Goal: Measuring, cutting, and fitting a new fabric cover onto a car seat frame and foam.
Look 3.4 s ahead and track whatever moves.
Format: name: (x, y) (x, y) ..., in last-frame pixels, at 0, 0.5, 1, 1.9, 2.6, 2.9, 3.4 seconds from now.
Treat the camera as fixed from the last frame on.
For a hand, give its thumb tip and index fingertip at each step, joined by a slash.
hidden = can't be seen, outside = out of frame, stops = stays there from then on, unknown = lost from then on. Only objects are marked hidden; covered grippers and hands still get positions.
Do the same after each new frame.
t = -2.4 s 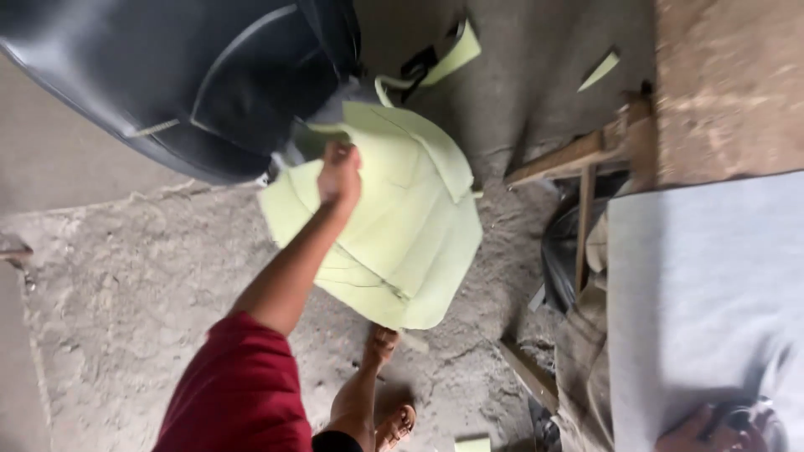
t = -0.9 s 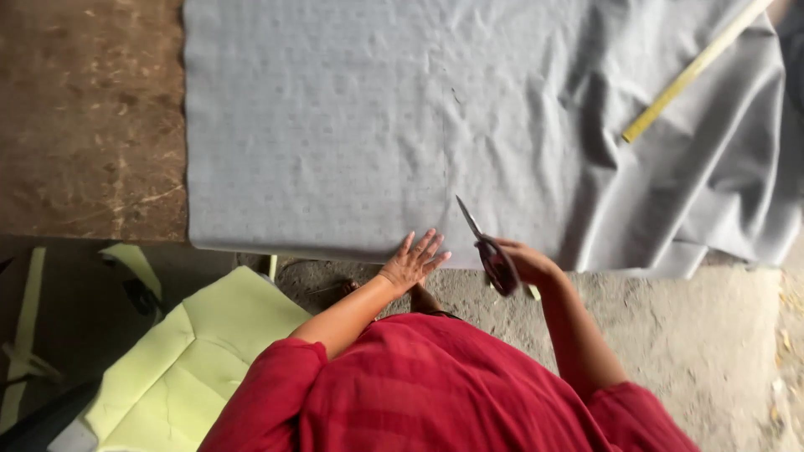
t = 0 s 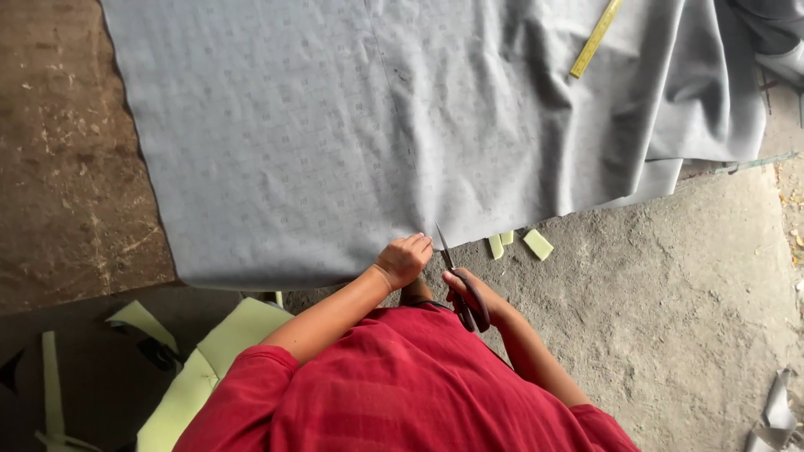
scissors with dark red handles: (460, 286) (452, 260) (443, 229) (420, 166) (397, 103) (392, 78) (380, 38)
black vinyl panel with gray backing: (283, 151) (284, 151) (285, 146) (284, 157) (279, 150) (278, 143) (261, 127)
left hand: (430, 248)/(434, 244) (429, 246)/(430, 246) (427, 245)/(427, 245) (407, 241)/(410, 238) (369, 242)/(366, 237) (347, 236)/(346, 234) (321, 237)/(319, 231)
right hand: (443, 271)/(446, 282) (433, 247)/(437, 261) (423, 211)/(429, 224) (401, 145)/(414, 170) (375, 75)/(389, 111) (368, 46)/(376, 81) (360, 5)/(366, 45)

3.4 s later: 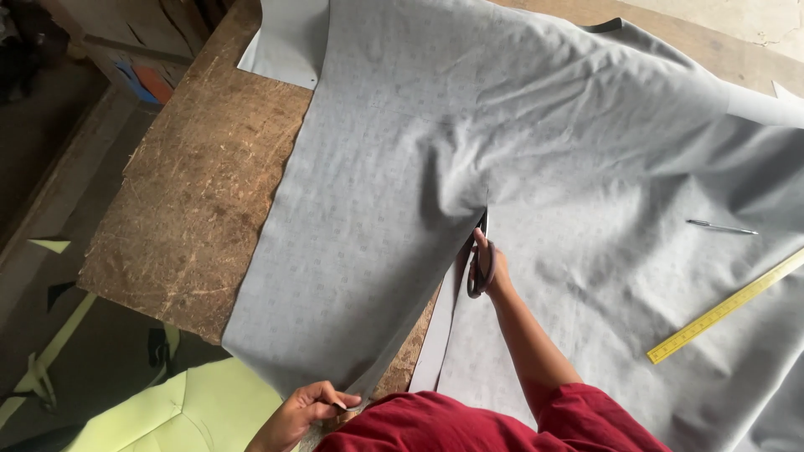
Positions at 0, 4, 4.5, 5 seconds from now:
scissors with dark red handles: (481, 256) (502, 152) (477, 150) (448, 142)
black vinyl panel with gray backing: (352, 257) (348, 255) (339, 243) (348, 251)
left hand: (337, 409)/(338, 406) (365, 393)/(345, 370) (403, 330)/(390, 285) (406, 330)/(392, 284)
right hand: (477, 229)/(468, 252) (493, 165)/(503, 165) (469, 161)/(472, 163) (441, 150)/(452, 152)

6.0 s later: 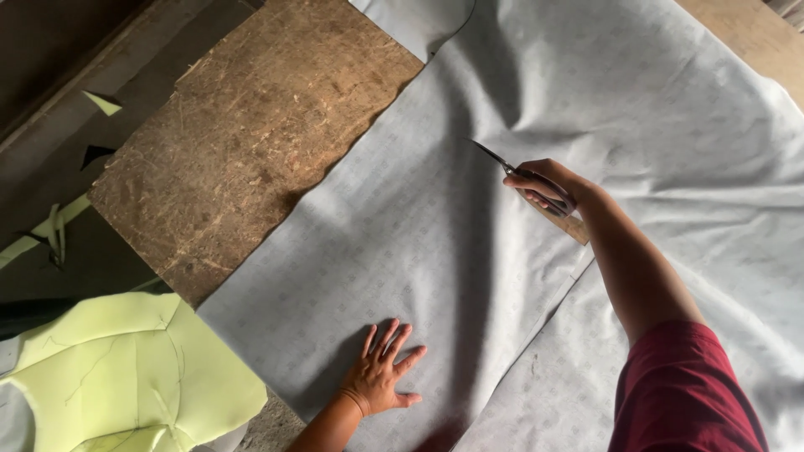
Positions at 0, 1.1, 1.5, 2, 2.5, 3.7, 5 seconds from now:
scissors with dark red handles: (525, 178) (459, 126) (440, 82) (634, 301) hidden hidden (631, 307)
black vinyl panel with gray backing: (396, 270) (389, 261) (391, 255) (412, 267) (415, 267) outside outside
left hand: (422, 397)/(426, 345) (424, 399)/(427, 347) (425, 397)/(427, 342) (428, 391)/(430, 341) (428, 391)/(434, 341) outside outside
right hand: (506, 183)/(529, 191) (440, 133)/(465, 140) (418, 94)/(438, 90) (624, 290)/(635, 295) (544, 236)/(577, 216) outside outside

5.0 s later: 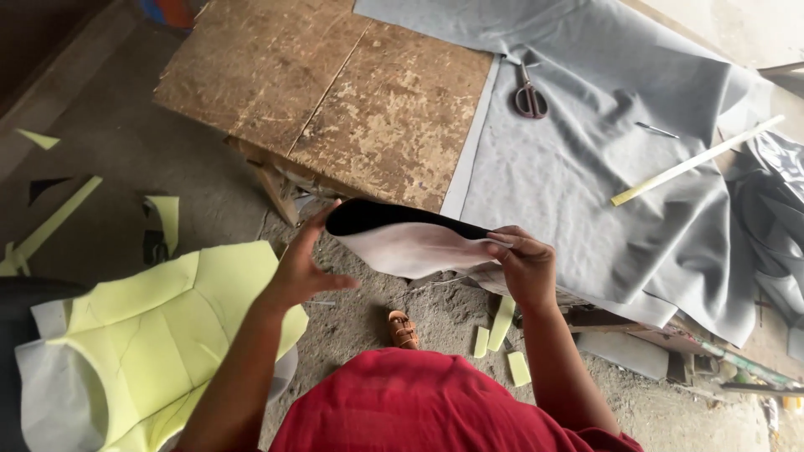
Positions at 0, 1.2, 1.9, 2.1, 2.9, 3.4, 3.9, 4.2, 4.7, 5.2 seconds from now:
black vinyl panel with gray backing: (408, 241) (393, 261) (383, 258) (384, 266) (453, 149) (487, 97) (493, 84) (501, 80) (501, 85) (492, 87)
left hand: (356, 277)/(334, 201) (317, 227)/(302, 218) (301, 213)/(290, 206) (296, 212)/(286, 205) (392, 115)/(388, 127) (417, 64)/(410, 62) (435, 58)/(431, 56) (453, 64)/(447, 60) (447, 65)/(441, 58) (442, 56)/(437, 50)
right hand: (483, 246)/(487, 238) (478, 252)/(493, 232) (479, 250)/(514, 234) (480, 254)/(520, 240) (532, 120)/(535, 112) (563, 68)/(561, 67) (556, 72)/(558, 67) (562, 66)/(556, 60) (562, 69)/(558, 64) (548, 75)/(550, 70)

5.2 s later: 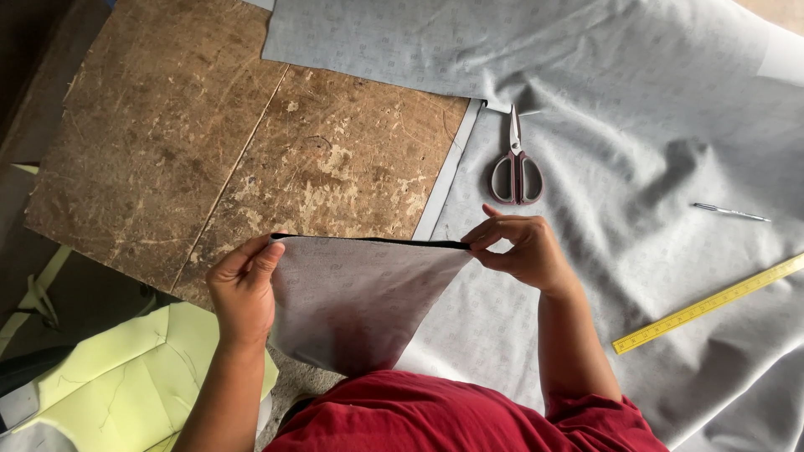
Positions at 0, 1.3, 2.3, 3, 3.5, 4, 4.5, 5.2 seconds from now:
scissors with dark red handles: (516, 167) (472, 243) outside outside outside outside outside outside
black vinyl panel with gray backing: (358, 296) (333, 411) outside outside outside outside outside outside
left hand: (285, 243)/(277, 235) (296, 384)/(298, 375) outside outside outside outside outside outside
right hand: (469, 253)/(471, 248) (471, 273)/(470, 239) outside outside outside outside outside outside

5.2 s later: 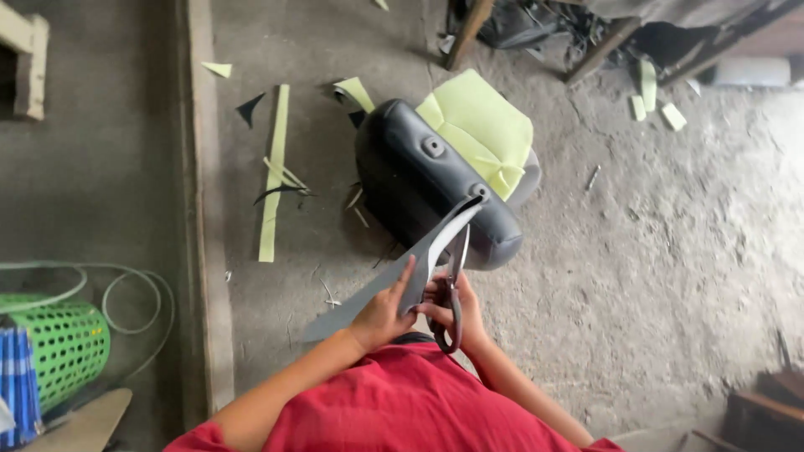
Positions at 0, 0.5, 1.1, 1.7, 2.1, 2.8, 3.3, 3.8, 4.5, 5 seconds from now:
scissors with dark red handles: (450, 295) (441, 265) (434, 322) (511, 272) (566, 253) (752, 128) outside outside (759, 111) (773, 104)
black vinyl panel with gray backing: (396, 282) (446, 215) (375, 249) (423, 211) (474, 181) (597, 65) (659, 11) (647, 23) (655, 37) (664, 42)
black car seat: (433, 186) (433, 186) (433, 186) (435, 196) (463, 188) (624, 49) (728, 29) (735, 23) hidden hidden
left hand: (416, 311)/(410, 257) (399, 270)/(420, 237) (331, 194)/(329, 197) (383, 110)/(388, 110) (429, 80)/(433, 82) outside outside outside outside outside
right hand: (415, 302)/(434, 276) (402, 259)/(448, 245) (421, 304)/(452, 305) (518, 273)/(528, 275) (580, 257)/(577, 253) (757, 134)/(748, 121) outside outside (741, 101)/(770, 111) (762, 95)/(793, 97)

